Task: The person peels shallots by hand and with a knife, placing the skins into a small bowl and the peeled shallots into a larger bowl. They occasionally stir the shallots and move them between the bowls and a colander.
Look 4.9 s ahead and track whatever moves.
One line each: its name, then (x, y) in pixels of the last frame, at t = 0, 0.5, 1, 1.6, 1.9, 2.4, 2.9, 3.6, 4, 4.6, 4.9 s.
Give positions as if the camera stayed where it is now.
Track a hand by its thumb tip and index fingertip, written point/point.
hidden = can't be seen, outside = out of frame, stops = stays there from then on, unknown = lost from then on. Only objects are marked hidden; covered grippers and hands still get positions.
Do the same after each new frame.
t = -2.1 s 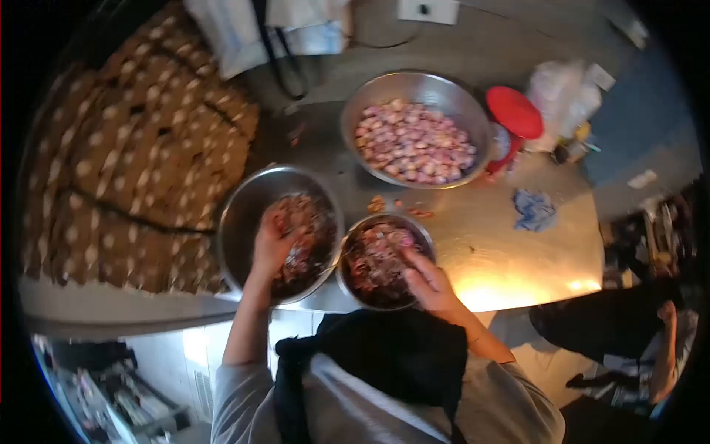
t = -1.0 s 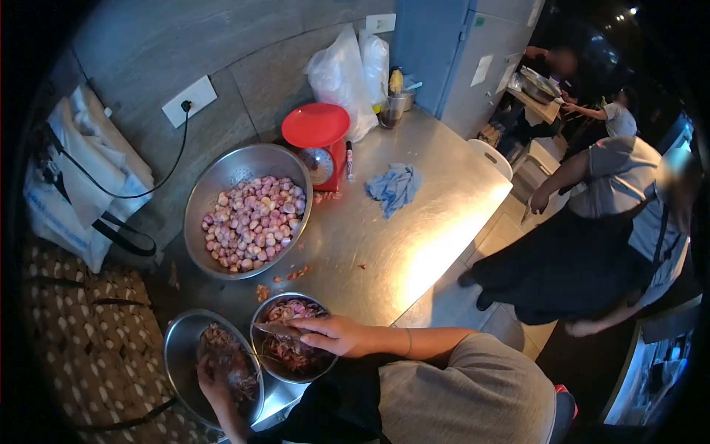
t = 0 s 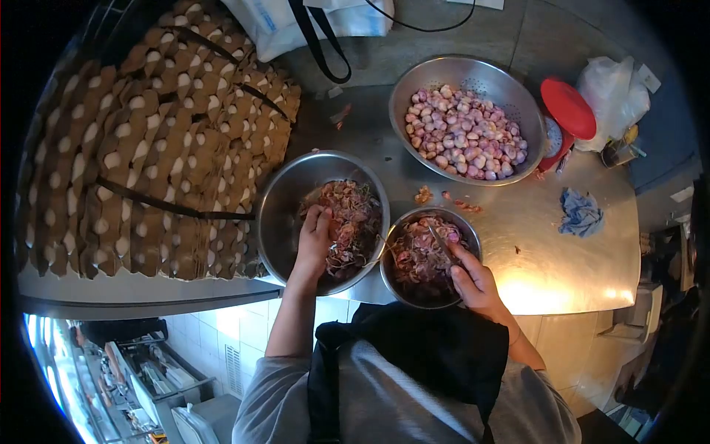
small paring knife: (443, 245) (443, 245) (433, 254) (444, 266) (439, 246) (440, 247) (445, 252) (437, 250) (445, 256) stops
small purple shallot: hidden (333, 213) (420, 253) (431, 260) (433, 264) (434, 263) (426, 250) (433, 261) (432, 258) (428, 250) (428, 251)
left hand: (330, 212)/(331, 220) (334, 214)/(338, 203) (410, 255)/(413, 245) (429, 270)/(426, 255) (431, 271)/(431, 255) (428, 264)/(432, 249) (413, 254)/(418, 238) (431, 267)/(428, 252) (429, 265)/(431, 244) (420, 253)/(422, 247) (423, 257)/(419, 245)
right hand: (453, 270)/(450, 247) (453, 270)/(448, 247) (444, 287)/(434, 257) (446, 279)/(442, 257) (454, 270)/(443, 252) (453, 269)/(444, 264) (454, 276)/(445, 249) (448, 274)/(443, 258) (453, 265)/(449, 250) (453, 280)/(443, 247) (451, 282)/(443, 248)

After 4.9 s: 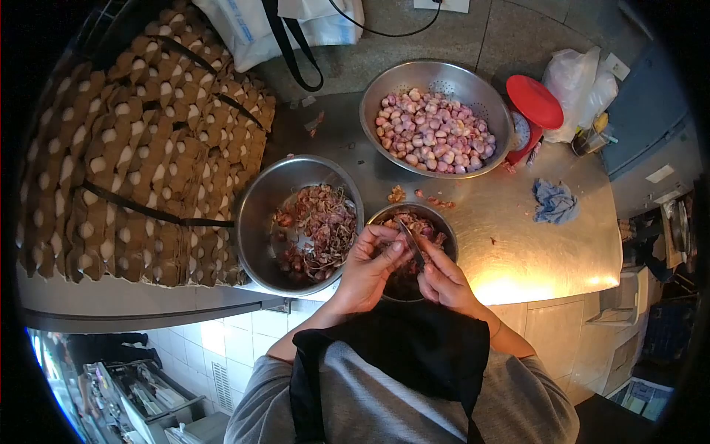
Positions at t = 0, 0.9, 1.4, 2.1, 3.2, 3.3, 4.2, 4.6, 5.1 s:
small paring knife: (414, 245) (424, 227) (406, 243) (429, 227) (407, 241) (409, 241) (417, 241) (417, 240) (412, 237)
left hand: (397, 246)/(393, 235) (400, 247)/(387, 226) (397, 245)/(401, 227) (400, 244)/(407, 228) (407, 250)/(392, 225) (406, 250)/(391, 226) (399, 245)/(396, 235) (400, 245)/(398, 234) (393, 240)/(398, 228)
right hand: (427, 269)/(417, 237) (434, 253)/(424, 230) (421, 265)/(420, 232) (436, 245)/(431, 223) (423, 267)/(416, 240) (425, 263)/(417, 237) (428, 262)/(416, 238) stops

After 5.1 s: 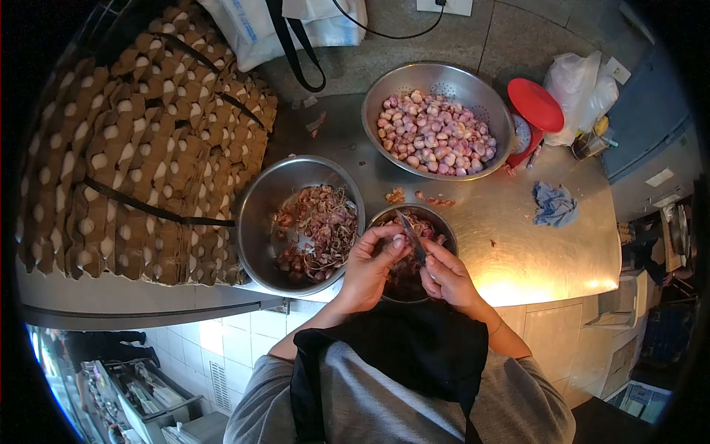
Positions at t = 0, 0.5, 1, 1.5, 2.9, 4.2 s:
left hand: (394, 240)/(399, 229) (391, 239)/(395, 227) (394, 240)/(399, 228) (400, 244)/(400, 232) (398, 244)/(402, 237) (318, 228)/(319, 213)

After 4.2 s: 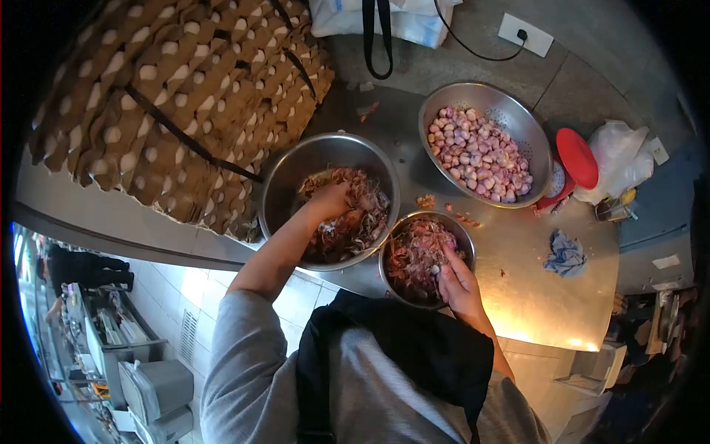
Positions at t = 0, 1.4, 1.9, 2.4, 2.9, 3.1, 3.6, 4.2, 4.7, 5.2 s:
small paring knife: (443, 250) (435, 235) (416, 257) (398, 288) (434, 334) (445, 311) (452, 269) (448, 275) (445, 261) (454, 232)
small purple shallot: hidden (358, 173) (334, 195) (322, 285) (370, 315) (373, 300) (406, 249) (419, 244) (432, 257) (441, 246)
left hand: (345, 210)/(350, 195) (360, 168)/(365, 162) (319, 180)/(336, 174) (313, 279)/(312, 265) (380, 315)/(374, 308) (383, 300)/(378, 297) (410, 251)/(416, 238) (418, 243)/(422, 236) (430, 259)/(428, 246) (430, 252)/(433, 236)
right hand: (443, 269)/(441, 245) (432, 257)/(435, 233) (414, 279)/(421, 252) (405, 314)/(403, 282) (441, 355)/(437, 329) (450, 335)/(448, 305) (451, 294)/(449, 266) (451, 302)/(456, 274) (446, 282)/(450, 258) (462, 253)/(455, 247)

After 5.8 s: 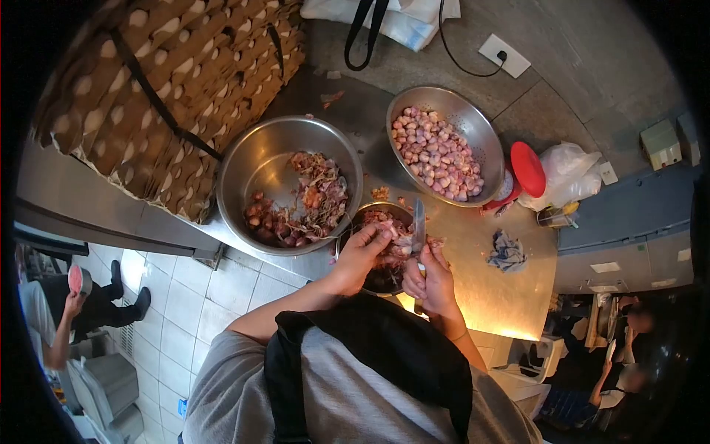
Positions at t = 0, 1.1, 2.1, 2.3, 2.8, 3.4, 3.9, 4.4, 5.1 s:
small paring knife: (418, 228) (427, 227) (420, 239) (415, 233) (411, 243) (413, 233) (421, 229) (419, 234) (411, 235)
small purple shallot: (387, 232) (411, 241) (398, 229) (399, 234) (400, 230) (407, 246) (397, 225) (407, 233) (403, 235)
left hand: (387, 233)/(392, 227) (401, 251)/(407, 238) (399, 240)/(401, 217) (399, 245)/(400, 220) (397, 233)/(398, 223) (408, 255)/(402, 244) (397, 230)/(395, 213) (400, 236)/(404, 225) (398, 234)/(400, 228)
right hand: (430, 246)/(414, 242) (433, 248)/(422, 240) (423, 262)/(420, 235) (420, 259)/(416, 234) (413, 268)/(417, 238) (417, 258)/(416, 241) (424, 256)/(424, 230) (424, 259)/(419, 233) (417, 260)/(420, 233)

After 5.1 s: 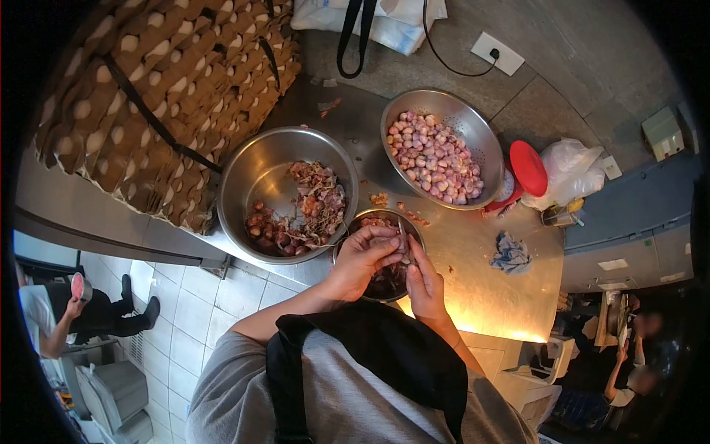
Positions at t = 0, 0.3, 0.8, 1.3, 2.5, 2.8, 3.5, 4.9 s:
small purple shallot: (396, 242) (394, 241) (396, 241) (397, 241) (390, 209) hidden hidden hidden
left hand: (391, 241)/(393, 234) (388, 239)/(391, 234) (389, 239)/(392, 234) (389, 239)/(391, 234) (392, 214)/(394, 208) (413, 147)/(423, 125) (309, 191)/(312, 183) (392, 249)/(394, 235)

